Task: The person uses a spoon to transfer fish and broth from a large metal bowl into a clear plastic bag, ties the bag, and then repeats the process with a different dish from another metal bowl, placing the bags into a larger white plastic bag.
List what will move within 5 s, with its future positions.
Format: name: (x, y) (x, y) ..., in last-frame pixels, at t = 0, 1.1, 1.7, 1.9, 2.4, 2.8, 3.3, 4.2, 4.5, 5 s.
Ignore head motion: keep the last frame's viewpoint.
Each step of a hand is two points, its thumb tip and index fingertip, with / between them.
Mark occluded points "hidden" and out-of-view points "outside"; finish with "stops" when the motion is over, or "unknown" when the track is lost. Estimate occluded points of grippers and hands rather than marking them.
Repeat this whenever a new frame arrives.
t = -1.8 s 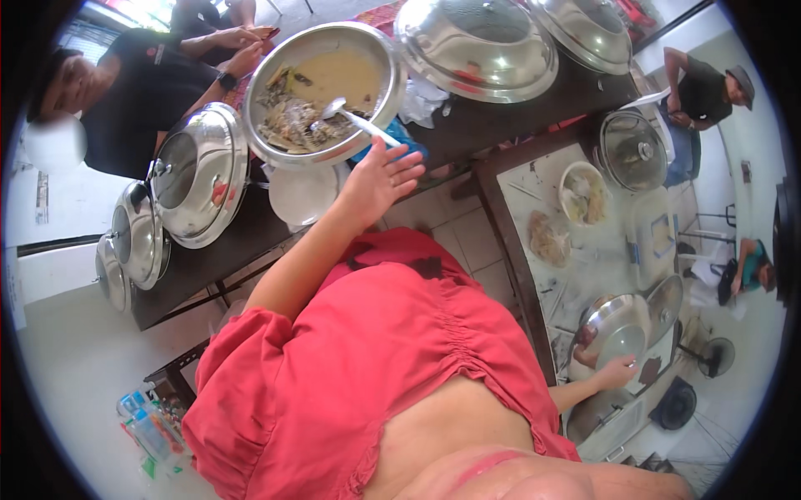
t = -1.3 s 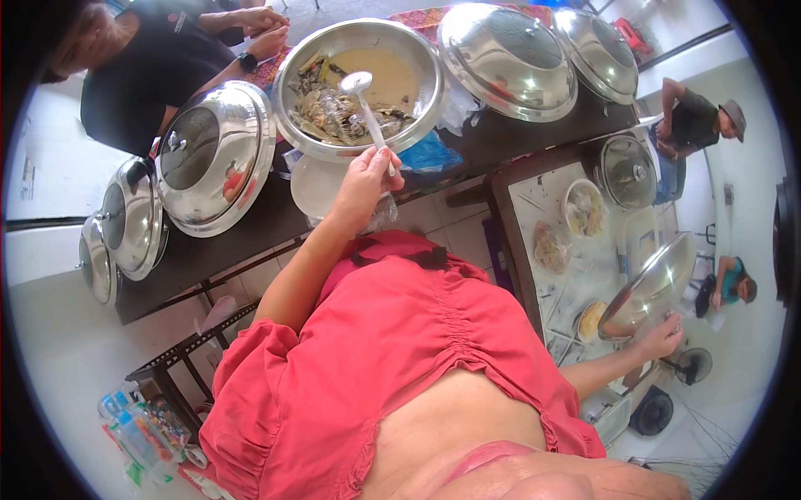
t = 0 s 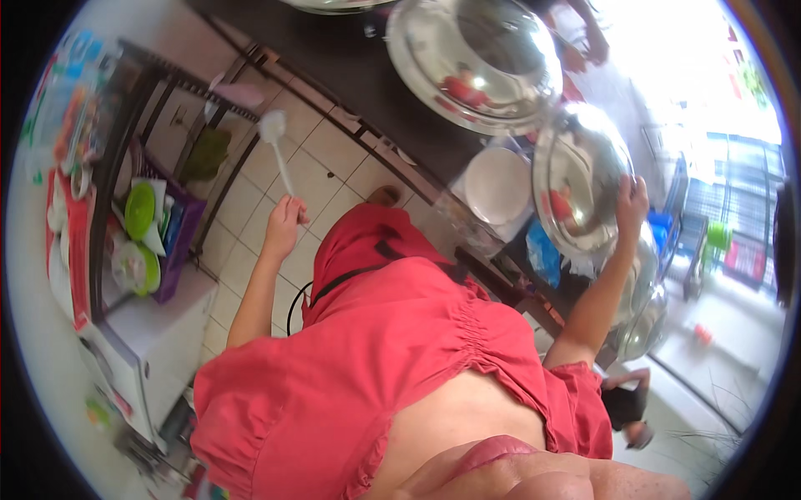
plastic-wrapped tongs: hidden hidden hidden hidden hidden hidden (452, 414) (482, 426) (504, 421) (566, 388)
oval glass lid: (571, 376) (571, 376) (571, 376) (571, 376) (571, 376) (571, 376) (571, 376) (570, 378) (569, 375) (594, 394)
white plastic carrier bag: hidden hidden (494, 400) (494, 400) (498, 397) (490, 401) (475, 394) (492, 391) stops
left hand: (298, 200)/(304, 210) (352, 188)/(348, 191) (428, 236)/(422, 228) (468, 306)/(467, 298) (491, 383)/(505, 391) (487, 401)/(492, 396) (513, 399)/(504, 392) (566, 389)/(577, 392) (568, 383)/(576, 388) (605, 394)/(612, 394)
right hand: (623, 173)/(630, 174) (601, 363)/(608, 355) (455, 427)/(455, 430) (458, 408)/(463, 416) (481, 382)/(483, 383) (484, 392)/(480, 391) (446, 417)/(447, 411) (469, 429)/(467, 426) (495, 426)/(494, 424) (559, 386)/(557, 385)

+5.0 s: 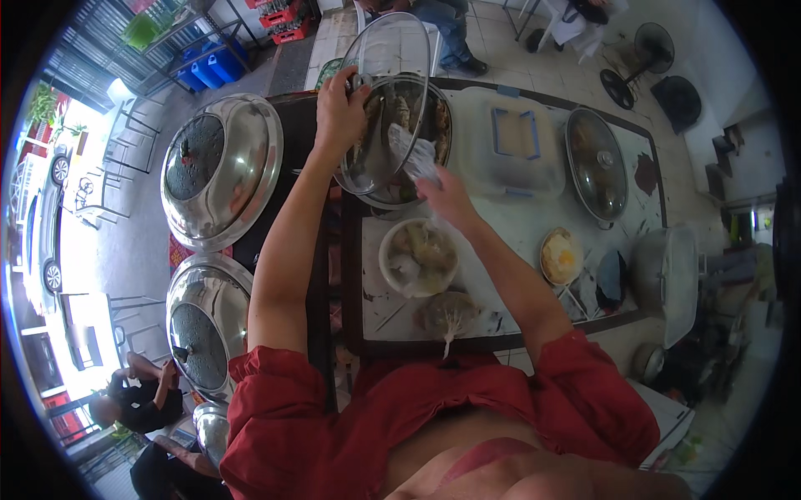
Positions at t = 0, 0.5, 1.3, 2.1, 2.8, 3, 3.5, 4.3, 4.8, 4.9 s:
plastic-wrapped tongs: (414, 156) (390, 193) hidden hidden hidden hidden hidden hidden hidden hidden
oval glass lid: (383, 102) (395, 120) (400, 140) stops
white plastic carrier bag: (494, 244) (494, 244) (494, 244) (523, 239) (425, 309) (394, 333) (366, 334) (482, 307) (502, 316) (506, 331)
tied clear bag of fish and broth: (447, 315) (447, 315) (447, 315) (447, 315) (447, 315) (447, 315) (456, 338) (493, 300) (511, 325) (511, 344)
left hand: (367, 89)/(354, 68) (382, 105)/(373, 84) (414, 154)/(399, 122) (486, 274)/(481, 266) (407, 379)/(414, 355) (378, 385)/(362, 371) (354, 366)/(367, 367) (480, 334)/(486, 323) (477, 338)/(474, 333) (488, 359)/(484, 351)
right hand: (419, 183)/(421, 178) (389, 213)/(387, 193) (519, 272)/(535, 249) (577, 243)/(579, 216) (502, 269)/(498, 254) (470, 297)/(463, 280) (465, 334)/(460, 334) (501, 285)/(498, 286) (541, 305)/(542, 302) (545, 321)/(548, 317)

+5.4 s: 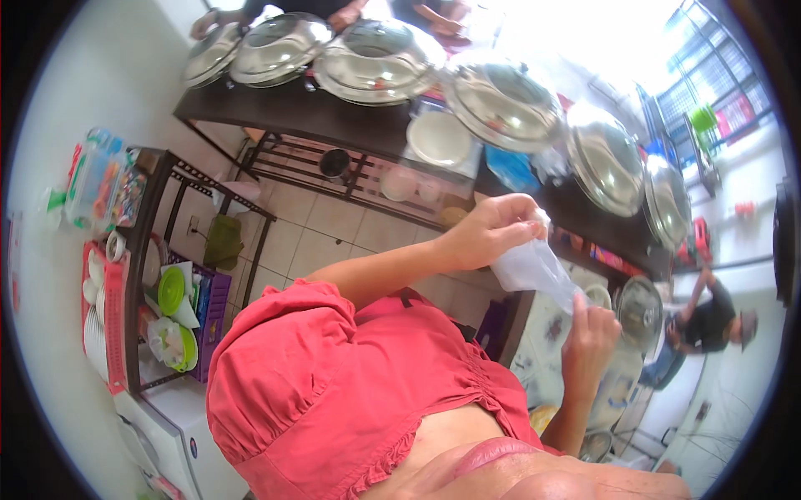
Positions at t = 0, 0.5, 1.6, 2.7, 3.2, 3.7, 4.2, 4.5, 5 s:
white plastic carrier bag: (534, 267) (330, 226) (301, 87) (293, 83) stops
tied clear bag of fish and broth: (528, 271) hidden (302, 101) stops
clear plastic bag: hidden hidden hidden hidden hidden (512, 197) (505, 199) (518, 189) (565, 169)
left hand: (534, 236)/(537, 235) (191, 251)/(202, 245) (259, 65)/(263, 65) (475, 200)/(483, 193) (507, 176)/(514, 188) (506, 171)/(514, 177) (504, 171)/(506, 171) (509, 169)/(514, 170) (503, 161)/(501, 175)
right hand: (580, 325)/(580, 300) (413, 202)/(393, 187) (328, 70)/(319, 59) (494, 193)/(496, 197) (513, 201)/(516, 204) (516, 196)/(525, 196) (529, 202)/(537, 203) (520, 197)/(529, 196) (598, 182)/(600, 186)

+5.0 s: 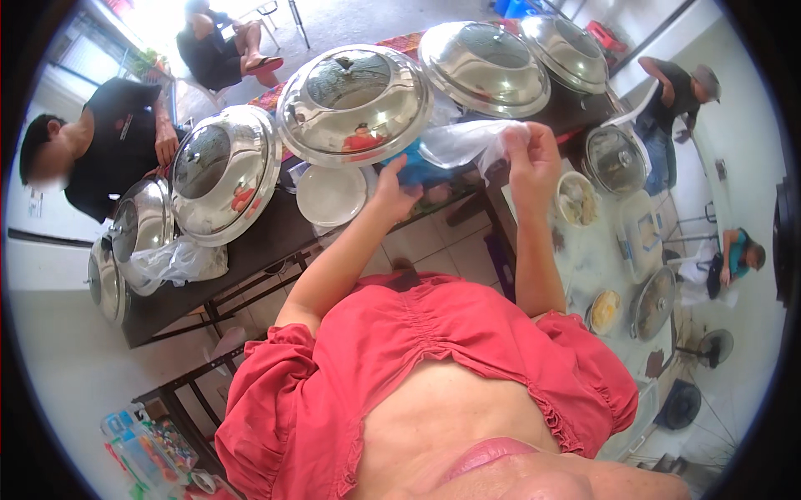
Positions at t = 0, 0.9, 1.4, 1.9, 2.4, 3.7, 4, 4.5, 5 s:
clear plastic bag: (469, 144) (211, 310) (175, 354) (194, 374) (292, 347) (346, 387) (344, 389) (277, 369) (267, 318)
metal spoon: hidden hidden hidden hidden hidden hidden hidden (299, 288) (363, 188)
left hand: (400, 157)/(408, 165) (185, 307)/(178, 298) (160, 364)/(167, 366) (207, 363)/(205, 361) (288, 366)/(288, 359) (346, 390)/(348, 391) (345, 397)/(346, 399) (274, 383)/(273, 380) (249, 332)/(256, 331)
right hand: (512, 132)/(516, 133) (176, 289)/(190, 289) (153, 327)/(163, 327) (193, 358)/(198, 353) (287, 321)/(285, 317) (284, 257)/(284, 255) (290, 261)/(289, 258) (310, 284)/(309, 281) (362, 209)/(386, 209)

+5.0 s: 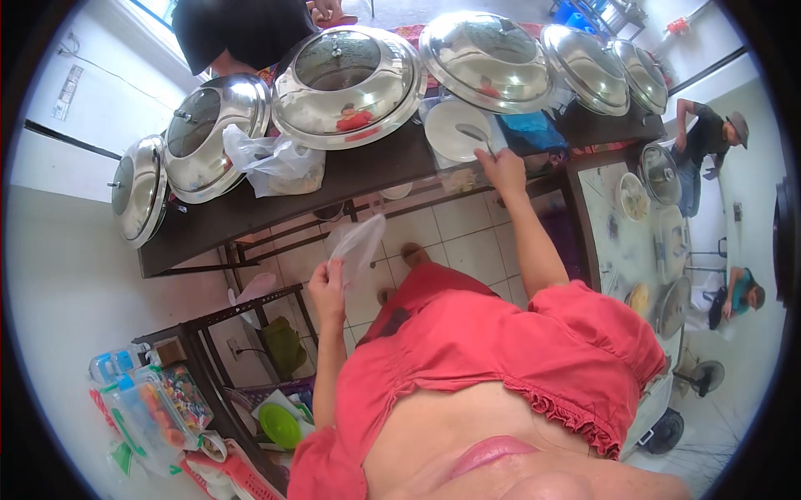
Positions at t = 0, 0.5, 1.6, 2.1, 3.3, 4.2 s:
clear plastic bag: (357, 247) (371, 162) (346, 167) (219, 245) (175, 344) (216, 276)
metal spoon: (479, 137) (502, 142) (390, 150) hidden (107, 189) (527, 212)
shallow white bowl: (456, 130) (472, 156) (398, 215) (230, 256) (162, 345) (215, 272)
domed steel lid with glass center: (139, 190) (139, 190) (139, 190) (139, 190) (134, 200) (455, 225)
left hand: (332, 261)/(339, 262) (345, 175)/(353, 169) (351, 203)/(349, 182) (257, 269)/(232, 261) (162, 375)/(162, 328) (201, 293)/(221, 262)
right hand: (477, 156)/(495, 162) (502, 160)/(507, 167) (398, 176)/(377, 158) (254, 208)/(252, 197) (115, 185)/(120, 173) (513, 222)/(527, 220)

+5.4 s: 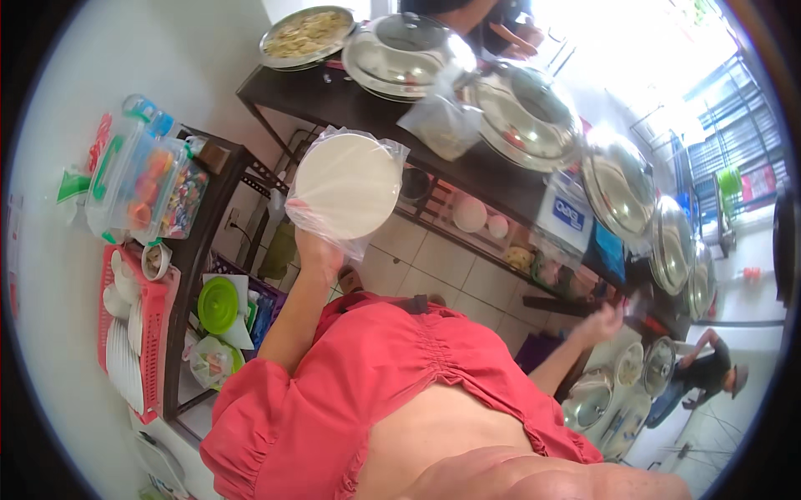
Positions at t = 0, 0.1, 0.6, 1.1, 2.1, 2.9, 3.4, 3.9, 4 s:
clear plastic bag: (347, 187) (318, 172) (248, 125) (252, 113) (257, 97) (259, 86) (263, 69) (276, 62) (277, 64)
metal spoon: (628, 304) (564, 196) (263, 131) (331, 6) (326, 30) (339, 29) (328, 17) (282, 24) (283, 20)
shallow white bowl: (347, 185) (317, 170) (249, 122) (252, 111) (257, 94) (259, 83) (265, 67) (279, 58) (279, 59)
left hand: (299, 204)/(324, 189) (270, 186)/(291, 174) (216, 143)/(234, 131) (217, 132)/(234, 125) (225, 110)/(243, 107) (228, 96)/(245, 94) (237, 79)/(247, 77) (254, 67)/(261, 65) (254, 69)/(261, 67)
right hand: (610, 324)/(614, 320) (565, 226)/(576, 207) (299, 122)/(283, 113) (346, 6)/(347, 7) (333, 25)/(337, 27) (347, 27)/(346, 27) (339, 12)/(338, 13) (300, 14)/(296, 17) (304, 10)/(301, 13)

